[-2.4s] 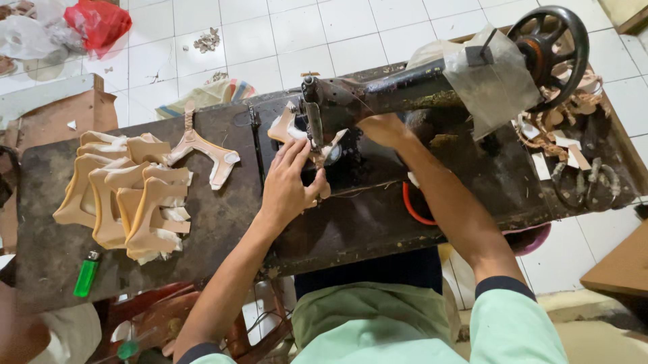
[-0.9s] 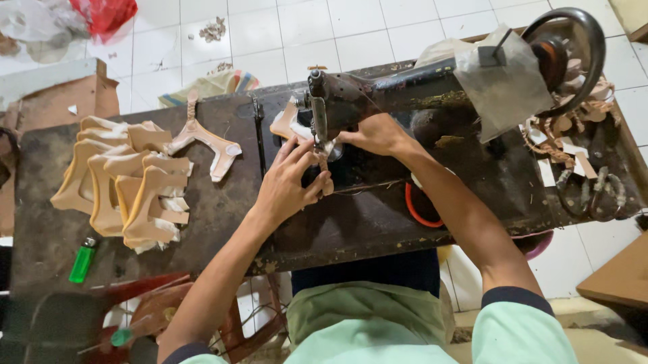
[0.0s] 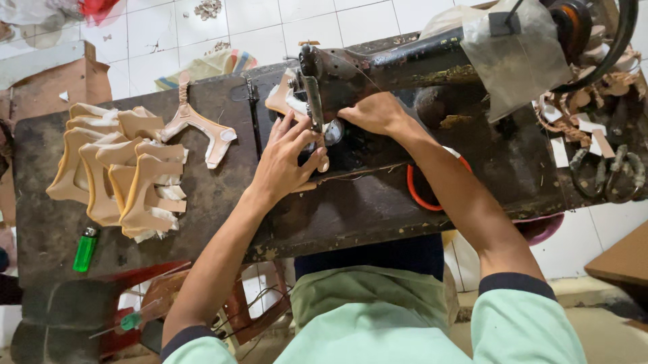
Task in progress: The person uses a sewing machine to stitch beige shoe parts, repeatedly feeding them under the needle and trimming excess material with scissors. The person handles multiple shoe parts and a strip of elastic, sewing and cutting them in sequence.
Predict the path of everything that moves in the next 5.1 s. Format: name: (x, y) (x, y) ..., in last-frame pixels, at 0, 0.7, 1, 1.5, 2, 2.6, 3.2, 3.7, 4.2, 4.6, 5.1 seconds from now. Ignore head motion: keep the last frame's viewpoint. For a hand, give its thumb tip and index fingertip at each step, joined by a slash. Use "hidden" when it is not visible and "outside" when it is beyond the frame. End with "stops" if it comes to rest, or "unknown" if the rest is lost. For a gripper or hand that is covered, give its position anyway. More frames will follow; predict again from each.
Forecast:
beige Y-shaped shoe upper with braided strap: (288, 101) (288, 101) (287, 102) (287, 101) (283, 102) (304, 133) (309, 127) (310, 134) (307, 127) (296, 137) (293, 146)
left hand: (321, 152)/(317, 140) (323, 148)/(317, 139) (323, 150)/(317, 138) (322, 149)/(316, 137) (320, 150)/(314, 139) (310, 147)/(306, 141) (306, 153)/(317, 135) (312, 135)/(307, 125) (304, 135)/(298, 132) (293, 138)/(281, 119) (283, 129)/(274, 107)
right hand: (338, 115)/(367, 125) (338, 114)/(364, 124) (339, 112)/(365, 124) (339, 106)/(344, 99) (343, 110)/(346, 96) (325, 92)/(323, 41) (341, 132)/(338, 122) (344, 130)/(342, 120) (339, 126)/(338, 117) (334, 132)/(335, 121) (343, 138)/(338, 124)

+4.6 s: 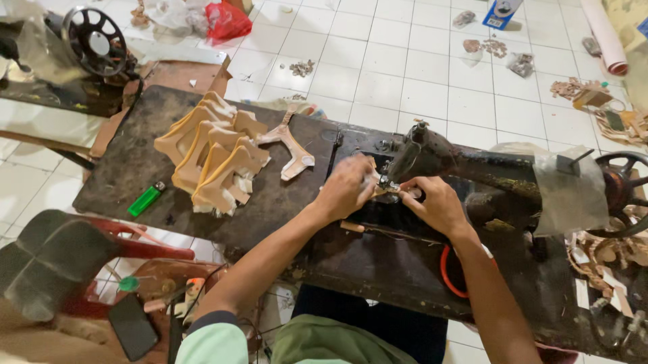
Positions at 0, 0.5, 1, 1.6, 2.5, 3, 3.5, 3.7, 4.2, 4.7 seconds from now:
beige Y-shaped shoe upper with braided strap: (372, 186) (365, 192) (371, 192) (376, 191) (387, 224) (403, 215) (406, 215) (408, 213) (406, 211) (400, 208)
left hand: (371, 185)/(370, 167) (366, 175)/(367, 156) (381, 193)/(385, 180) (381, 191)/(388, 181) (378, 189)/(368, 184) (384, 196)/(382, 183) (386, 196)/(378, 183) (387, 193)/(380, 180) (381, 194)/(374, 184) (374, 189)/(362, 188)
right hand: (402, 196)/(405, 188) (408, 203)/(408, 190) (408, 196)/(408, 187) (410, 194)/(410, 186) (418, 158)/(420, 137) (414, 182)/(416, 182) (539, 215)/(536, 204) outside (475, 205)/(475, 202) (470, 203)/(474, 201)

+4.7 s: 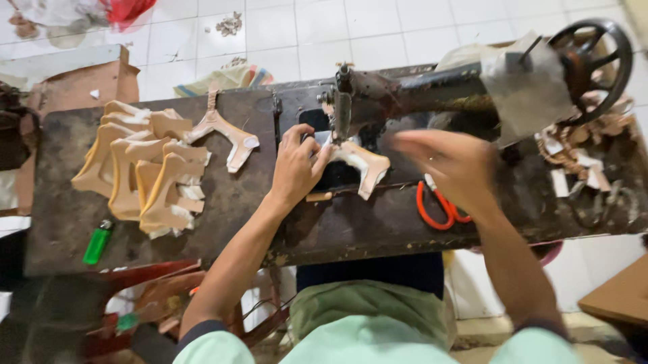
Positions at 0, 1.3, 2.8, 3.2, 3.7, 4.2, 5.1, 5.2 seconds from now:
beige Y-shaped shoe upper with braided strap: (361, 160) (329, 163) (294, 143) (294, 144) (299, 135) (298, 125) (294, 125) (293, 129)
black sewing machine handwheel: (589, 71) (589, 71) (589, 71) (589, 71) (577, 61) (580, 74) stops
left hand: (328, 150)/(316, 152) (338, 171)/(332, 157) (331, 174)/(327, 165) (330, 174)/(335, 154) (331, 173)/(338, 150) (323, 168)/(331, 151) (331, 162)/(330, 148) (340, 165)/(334, 148)

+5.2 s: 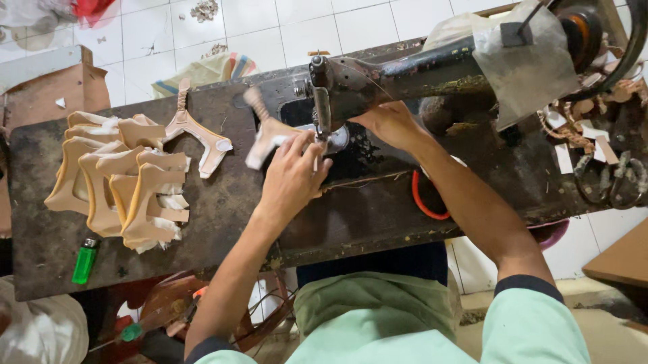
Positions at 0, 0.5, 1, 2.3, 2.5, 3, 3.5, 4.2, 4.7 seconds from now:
beige Y-shaped shoe upper with braided strap: (273, 131) (325, 158) (310, 180) (354, 131) (353, 132) (346, 130) (313, 130) (285, 124) (317, 160)
left hand: (329, 166)/(321, 149) (344, 169)/(323, 152) (318, 156)/(309, 137) (321, 164)/(310, 150) (316, 149)/(313, 122) (316, 152)/(315, 133) (320, 152)/(315, 132) (328, 173)/(318, 150) (343, 174)/(330, 157)
right hand: (357, 118)/(347, 115) (352, 120)/(344, 122) (347, 121)/(342, 116) (378, 140)/(363, 127) (374, 137)/(360, 124) (353, 102)/(347, 82) (353, 114)/(347, 94) stops

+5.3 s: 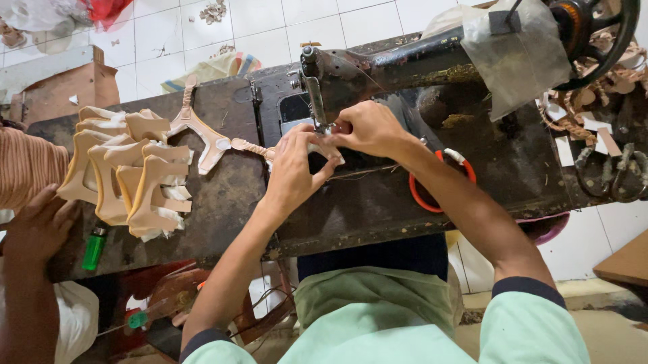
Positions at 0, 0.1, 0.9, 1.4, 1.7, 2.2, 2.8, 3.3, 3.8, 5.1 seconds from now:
beige Y-shaped shoe upper with braided strap: (314, 148) (314, 145) (317, 145) (306, 143) (297, 146) (317, 142) (290, 131) (285, 112) (279, 111) (279, 111)
beige shoe part with white lining: (149, 195) (149, 195) (149, 195) (149, 195) (149, 195) (149, 195) (149, 195) (149, 195) (149, 195) (320, 142)
black sewing machine handwheel: (589, 30) (589, 30) (589, 30) (589, 30) (589, 30) (589, 30) (589, 30) (586, 17) (564, 38) (578, 38)
left hand: (334, 163)/(316, 139) (322, 163)/(304, 137) (336, 156)/(313, 137) (283, 140)/(272, 120) (212, 143)/(212, 128) (338, 148)/(309, 131) (324, 151)/(306, 126) (318, 140)/(301, 120) (298, 161)/(284, 142) (281, 201)/(280, 181)
right hand: (331, 138)/(343, 129) (331, 135)/(341, 128) (339, 134)/(342, 126) (340, 132)/(342, 124) (340, 131)/(342, 123) (340, 132)/(341, 124) (344, 137)/(348, 130) (588, 18)/outside (552, 37)/(542, 48) (302, 198)/(310, 189)

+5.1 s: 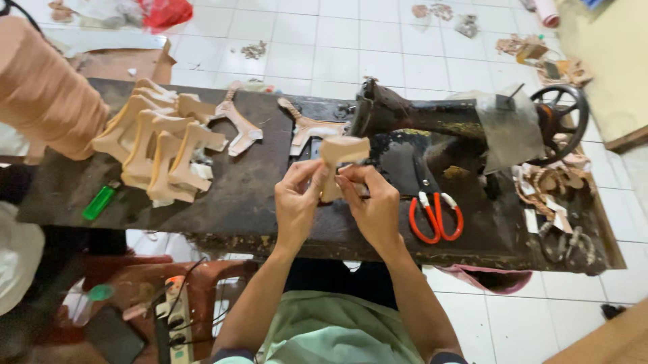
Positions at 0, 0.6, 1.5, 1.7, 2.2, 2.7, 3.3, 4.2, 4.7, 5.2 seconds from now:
beige Y-shaped shoe upper with braided strap: (314, 127) (314, 127) (314, 127) (314, 127) (314, 127) (314, 127) (314, 127) (314, 127) (314, 127) (308, 110)
beige shoe part with white lining: (338, 162) (357, 185) (347, 187) (347, 188) (359, 197) (361, 195) (369, 179) (379, 169) (376, 167) (369, 166)
black sewing machine handwheel: (555, 124) (555, 124) (555, 124) (555, 124) (555, 124) (555, 124) (555, 124) (555, 111) (553, 113) (552, 119)
red-handled scissors: (429, 195) (429, 195) (429, 195) (429, 195) (429, 195) (429, 195) (429, 195) (429, 195) (429, 195) (432, 179)
left hand: (328, 170)/(328, 158) (341, 189)/(341, 183) (334, 185)/(333, 175) (331, 184)/(334, 174) (338, 188)/(345, 177) (337, 187)/(348, 174) (349, 171)/(352, 162) (353, 165)/(355, 159) (346, 160)/(344, 155) (345, 116)/(341, 102)
right hand: (340, 177)/(348, 172) (350, 196)/(348, 188) (360, 174)/(353, 170) (353, 181)/(353, 178) (345, 176)/(359, 167) (353, 174)/(355, 163) (371, 127)/(370, 120) (540, 119)/(551, 108) (568, 106)/(581, 95) (427, 196)/(441, 171)

